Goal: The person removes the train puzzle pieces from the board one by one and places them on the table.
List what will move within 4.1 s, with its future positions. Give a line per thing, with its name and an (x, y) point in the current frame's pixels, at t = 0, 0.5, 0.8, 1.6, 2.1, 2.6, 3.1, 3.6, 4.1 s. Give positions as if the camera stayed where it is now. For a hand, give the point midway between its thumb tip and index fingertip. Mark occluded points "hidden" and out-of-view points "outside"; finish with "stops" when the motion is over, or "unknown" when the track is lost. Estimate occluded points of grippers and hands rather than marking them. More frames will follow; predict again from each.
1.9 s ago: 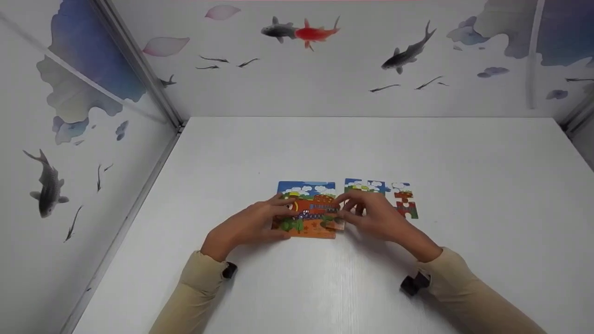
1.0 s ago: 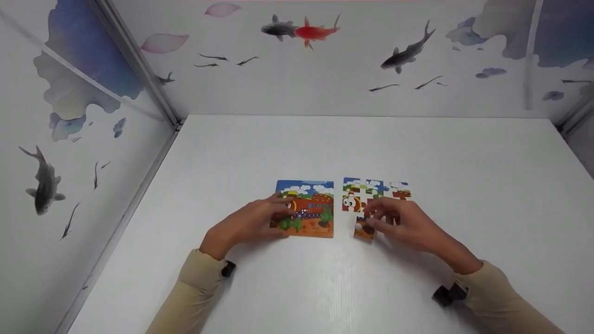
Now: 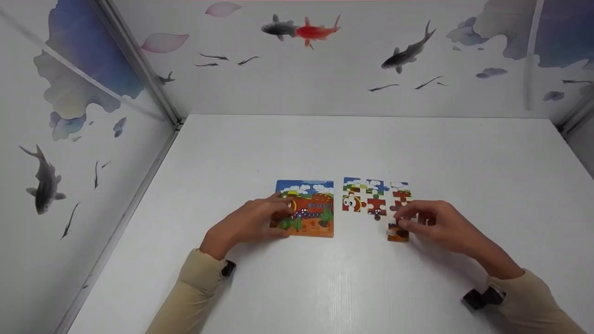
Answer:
orange corner puzzle piece with rock and cactus: (398, 232) (412, 232) stops
right hand: (399, 223) (413, 221) (410, 220) (414, 232) (401, 218) (369, 214) (338, 214) (314, 223) (311, 222)

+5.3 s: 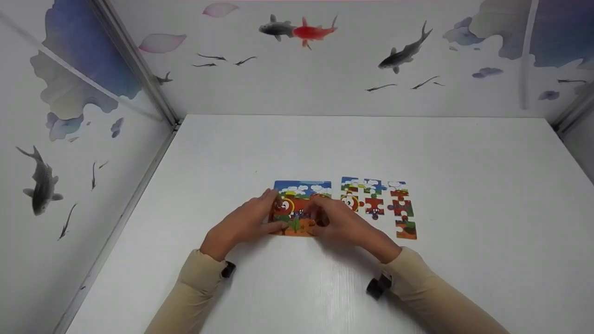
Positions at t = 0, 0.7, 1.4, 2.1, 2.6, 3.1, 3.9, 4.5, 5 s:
orange and green edge puzzle piece: (303, 225) (302, 223) (312, 222) (337, 214) (357, 222) (371, 229) (372, 227) hidden hidden
right hand: (311, 222) (309, 217) (322, 217) (351, 210) (368, 216) (383, 224) (382, 229) (363, 228) (335, 226)

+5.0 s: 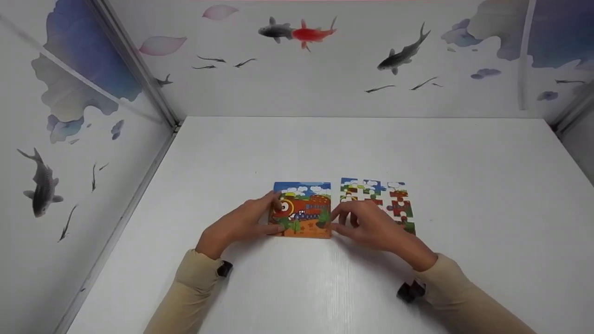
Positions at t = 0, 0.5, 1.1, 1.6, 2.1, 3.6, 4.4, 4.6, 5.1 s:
corner puzzle piece with green cactus: (283, 225) (283, 225) (283, 225) (284, 224) (283, 224) (284, 223) (312, 223) (318, 225) (339, 225)
right hand: (335, 227) (313, 225) (297, 224) (293, 223) (294, 223) (293, 218) (323, 215) (329, 217) (350, 221)

